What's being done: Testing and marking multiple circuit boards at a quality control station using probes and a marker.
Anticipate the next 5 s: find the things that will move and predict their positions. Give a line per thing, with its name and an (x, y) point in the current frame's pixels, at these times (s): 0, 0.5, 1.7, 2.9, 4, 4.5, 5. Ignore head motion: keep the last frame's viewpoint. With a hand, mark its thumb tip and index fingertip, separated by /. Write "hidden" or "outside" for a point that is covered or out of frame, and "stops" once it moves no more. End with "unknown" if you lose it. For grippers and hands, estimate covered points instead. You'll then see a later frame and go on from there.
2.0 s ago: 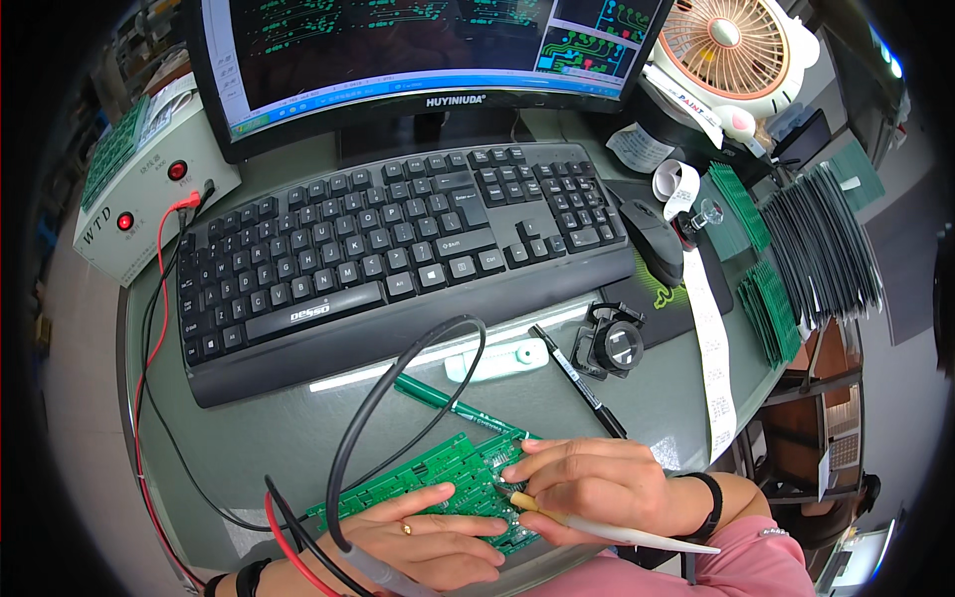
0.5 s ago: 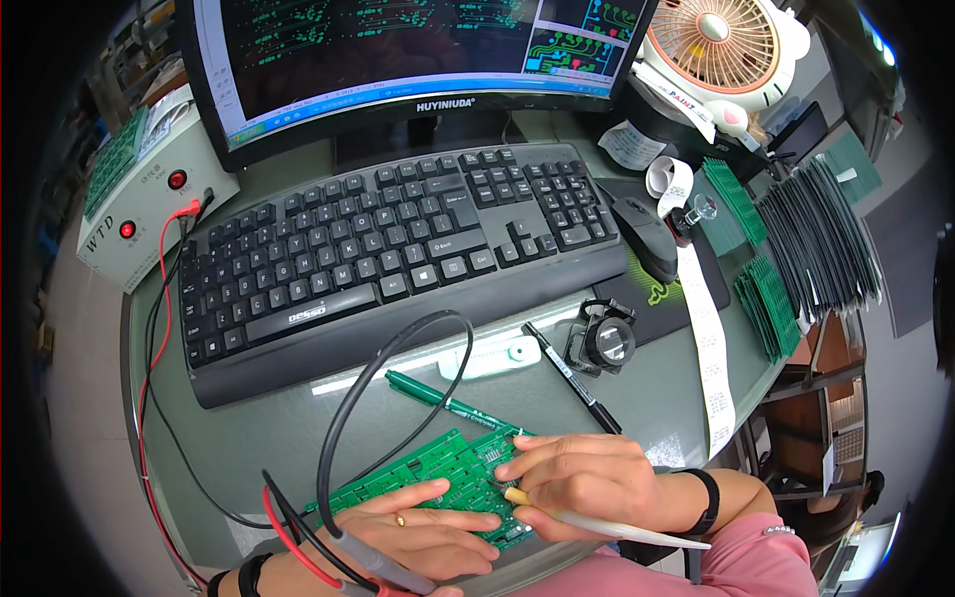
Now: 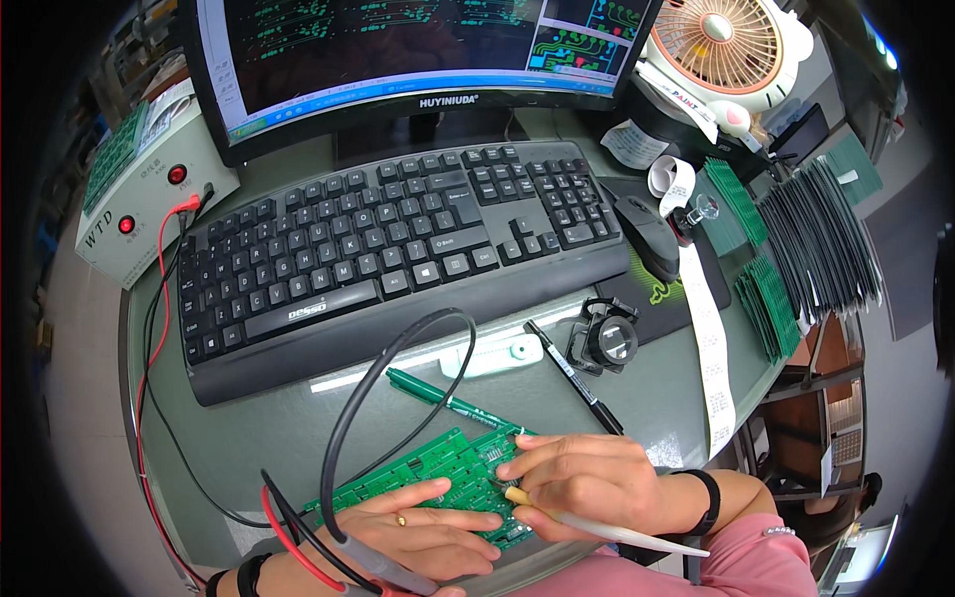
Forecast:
white craft knife with yellow tip: (600, 528) (643, 492) (647, 519) (591, 468) (593, 468) (630, 437) (649, 488)
green marker: (454, 404) (454, 404) (617, 475) (611, 440) (613, 442) (594, 398) (577, 432)
red test probe: (391, 591) (378, 585) (354, 557) (330, 496) (332, 498) (343, 513) (352, 552)
gray test probe: (388, 569) (374, 551) (356, 503) (326, 435) (330, 438) (342, 449) (353, 488)
green circuit board panel: (436, 493) (444, 497) (451, 519) stops
left hand: (454, 593)/(488, 572) (448, 595)/(497, 566) (445, 554)/(437, 590) (393, 466)/(414, 541) (397, 473)/(419, 545) (401, 490)/(421, 548) (414, 530)/(440, 579)
right hand: (514, 506)/(550, 500) (549, 475)/(548, 452) (555, 527)/(556, 481) (511, 476)/(540, 457) (513, 474)/(542, 457) (544, 445)/(542, 423) (535, 499)/(536, 469)

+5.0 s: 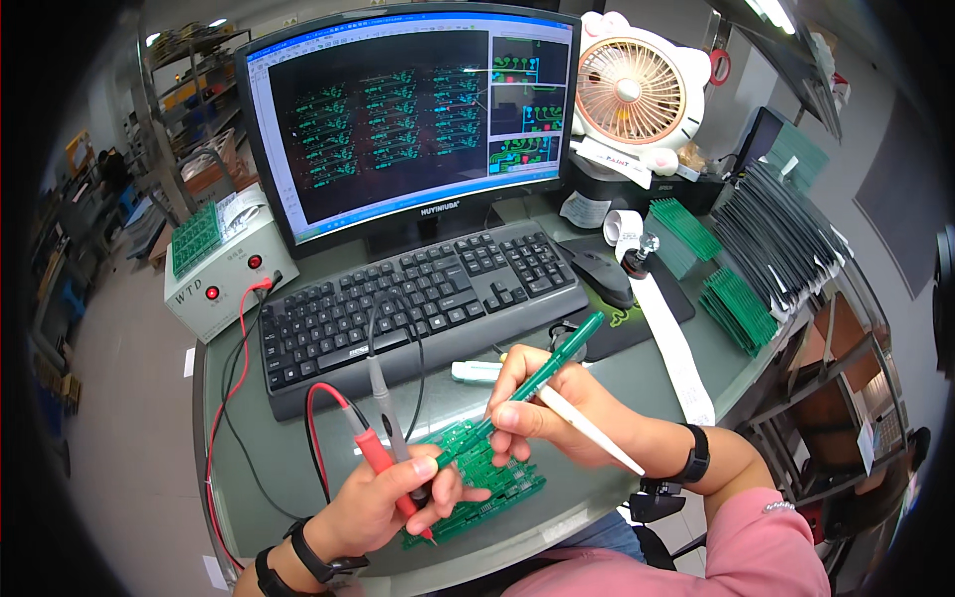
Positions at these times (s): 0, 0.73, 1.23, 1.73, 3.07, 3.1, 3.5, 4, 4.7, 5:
white craft knife with yellow tip: (575, 416) (524, 375) (562, 404) (547, 421) (498, 443) (514, 438) (540, 313) (451, 473) (748, 297) (745, 323)
green marker: (525, 390) (465, 355) (452, 400) stops
red test probe: (388, 475) (367, 453) (379, 443) (386, 430) (400, 450) (395, 446) (295, 415) (301, 397) (327, 422) (359, 423)
gray test probe: (392, 427) (361, 403) (511, 387) (505, 387) (418, 409) (379, 402) (257, 392) (264, 378) (331, 366) (356, 365)
green circuit board panel: (469, 481) (469, 481) (469, 481) (469, 481) (469, 481) (469, 481) (469, 481) (434, 486) (747, 299) (744, 298)
left hand: (428, 454)/(447, 504) (391, 415)/(424, 454) (380, 409)/(422, 459) (431, 443)/(414, 431) (440, 456)/(428, 442) (423, 445)/(415, 434) (324, 366)/(326, 376) (300, 357)/(304, 360) (313, 377)/(317, 391) (315, 406)/(317, 418)
right hand: (493, 415)/(500, 410) (480, 378)/(508, 349) (479, 413)/(506, 399) (483, 419)/(507, 404) (444, 458)/(436, 420) (451, 431)/(447, 406) (517, 290)/(527, 284) (468, 504)/(432, 459) (725, 302)/(748, 285) (732, 312)/(746, 303)

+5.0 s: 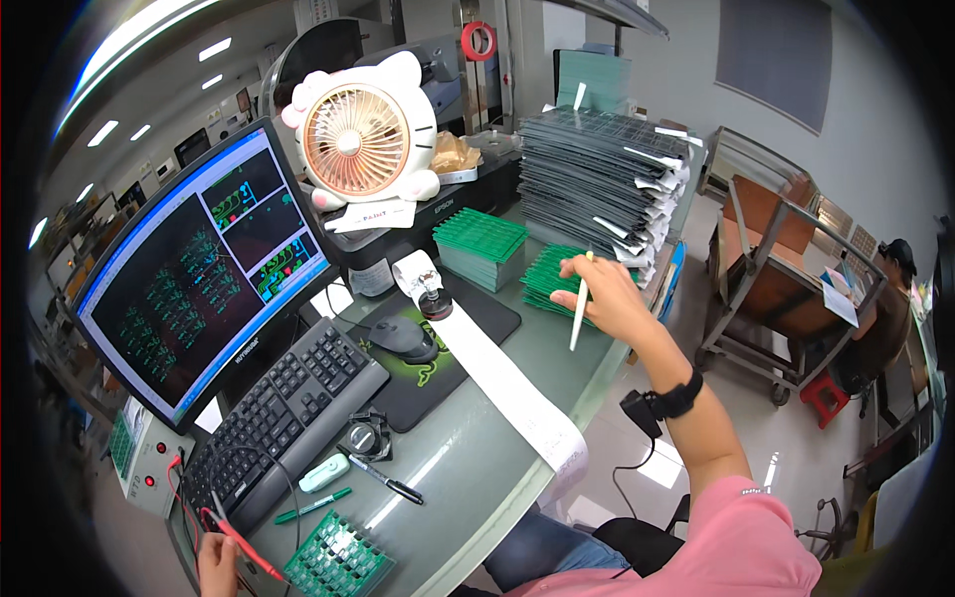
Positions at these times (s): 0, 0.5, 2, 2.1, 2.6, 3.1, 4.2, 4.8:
white craft knife with yellow tip: (580, 300) (532, 292) (442, 266) (433, 272) (451, 253) (438, 279) (242, 438) (351, 342)
gray test probe: (221, 510) (241, 537) stops
long white paper strip: (504, 382) (504, 382) (503, 380) (498, 382) (502, 379) hidden (463, 335) (463, 335)
small clear and black magnifier scope: (433, 297) (433, 297) (434, 295) (427, 298) (435, 276) (435, 302) stops
left hand: (234, 542)/(243, 550) (376, 454)/(363, 444) (524, 412)/(493, 365) (527, 418)/(496, 370) (525, 411)/(489, 360) unknown
right hand: (555, 299)/(574, 278) (494, 297)/(487, 310) (420, 279)/(424, 264) (416, 286)/(419, 269) (428, 266)/(428, 245) (425, 302)/(420, 282) (196, 442)/(191, 419) (329, 345)/(339, 337)

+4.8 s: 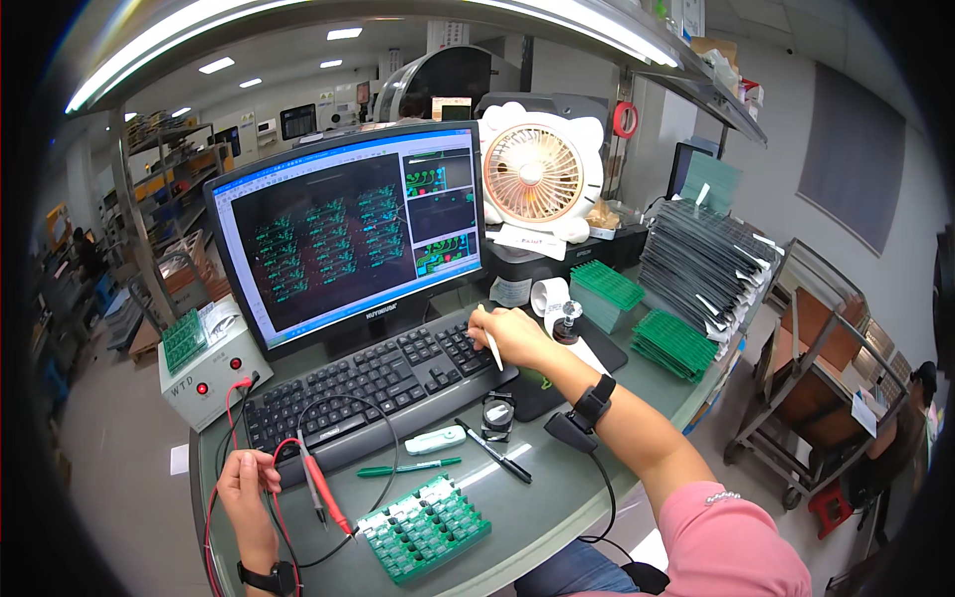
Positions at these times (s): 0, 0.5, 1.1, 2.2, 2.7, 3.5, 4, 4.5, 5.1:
white craft knife with yellow tip: (489, 337) (483, 321) (474, 334) (408, 388) (405, 390) (411, 388) (491, 330) (462, 335) (472, 349)
left hand: (245, 452)/(266, 464) (246, 454)/(267, 465) (242, 452)/(264, 462) (228, 457)/(247, 460) (230, 457)/(248, 460) (244, 460)/(262, 461) (242, 457)/(264, 471) stops
right hand: (470, 332)/(478, 330) (466, 320)/(471, 318) (456, 328)/(462, 330) (402, 383)/(400, 363) (402, 383)/(399, 363) (399, 388)/(397, 365) (474, 324)/(479, 323) (450, 336)/(452, 334) (453, 348)/(460, 348)

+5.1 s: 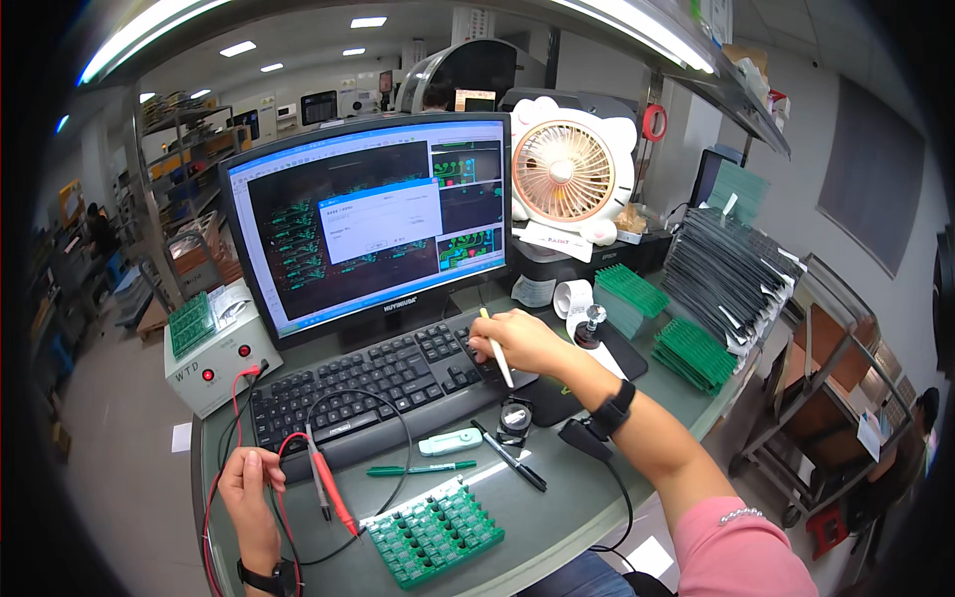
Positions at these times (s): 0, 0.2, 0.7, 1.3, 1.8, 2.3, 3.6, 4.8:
white craft knife with yellow tip: (495, 348) (498, 352) (490, 343) (521, 333) (463, 437) (428, 501) (592, 349) (606, 381)
red test probe: (334, 494) (334, 494) (336, 493) (328, 491) (228, 478) (226, 509) (342, 480) (338, 477)
gray test probe: (318, 478) (318, 478) (319, 476) (330, 454) (202, 442) (189, 468) (318, 458) (311, 456)
long white paper strip: (609, 361) (609, 361) (609, 361) (609, 361) (609, 361) (609, 361) (620, 413) (633, 388)
left hand: (251, 448)/(273, 462) (259, 448)/(280, 467) (324, 481)/(303, 502) (336, 479)/(317, 490) (230, 461)/(226, 447) (188, 452)/(185, 440) (348, 467)/(357, 465) (354, 468)/(354, 462)
right hand: (476, 345)/(483, 346) (475, 352)/(484, 350) (473, 339)/(484, 339) (506, 332)/(517, 329) (434, 447)/(437, 431) (419, 533)/(397, 495) (573, 340)/(578, 323) (571, 368)/(575, 353)

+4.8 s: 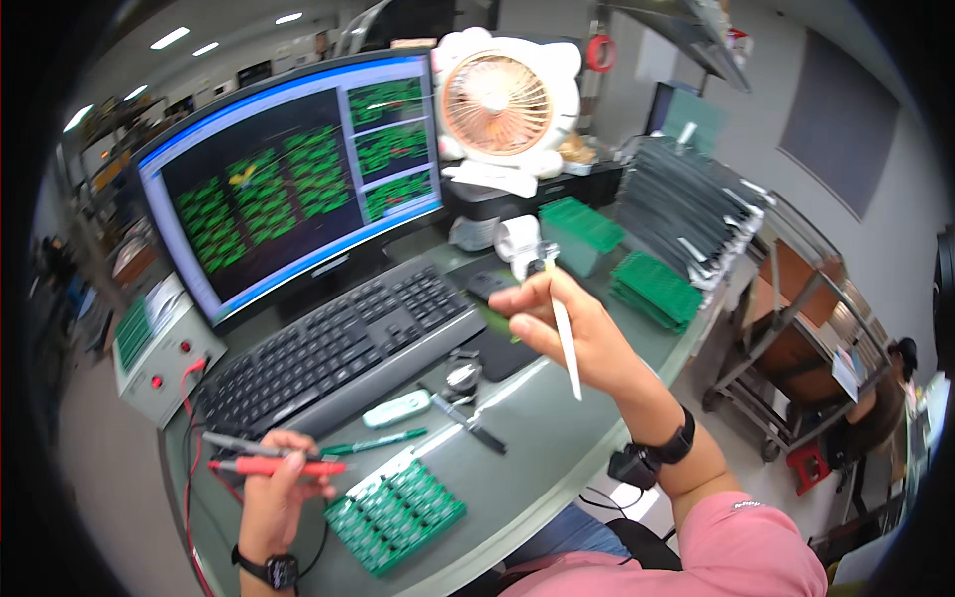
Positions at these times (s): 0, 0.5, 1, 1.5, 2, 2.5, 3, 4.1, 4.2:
white craft knife with yellow tip: (563, 328) (515, 294) (518, 302) (516, 298) (442, 391) (420, 418) (447, 455) (444, 466) (444, 466)
red test probe: (286, 467) (307, 475) (317, 484) (317, 482) (321, 482) (319, 491) (316, 512) (310, 506) (310, 506)
gray test probe: (257, 448) (280, 447) (289, 455) (288, 452) (297, 453) (395, 416) (438, 447) (445, 461) (444, 461)
left hand: (302, 454)/(303, 446) (332, 473)/(326, 459) (342, 481)/(335, 466) (342, 479)/(336, 462) (348, 485)/(342, 469) (348, 492)/(347, 457) (348, 508)/(339, 479) (345, 503)/(326, 482) (345, 503)/(326, 482)
right hand: (520, 316)/(524, 298) (496, 292)/(502, 275) (501, 312)/(500, 285) (501, 309)/(500, 283) (392, 388)/(378, 370) (360, 440)/(387, 424) (402, 479)/(415, 469) (404, 498)/(416, 474) (403, 498)/(416, 473)

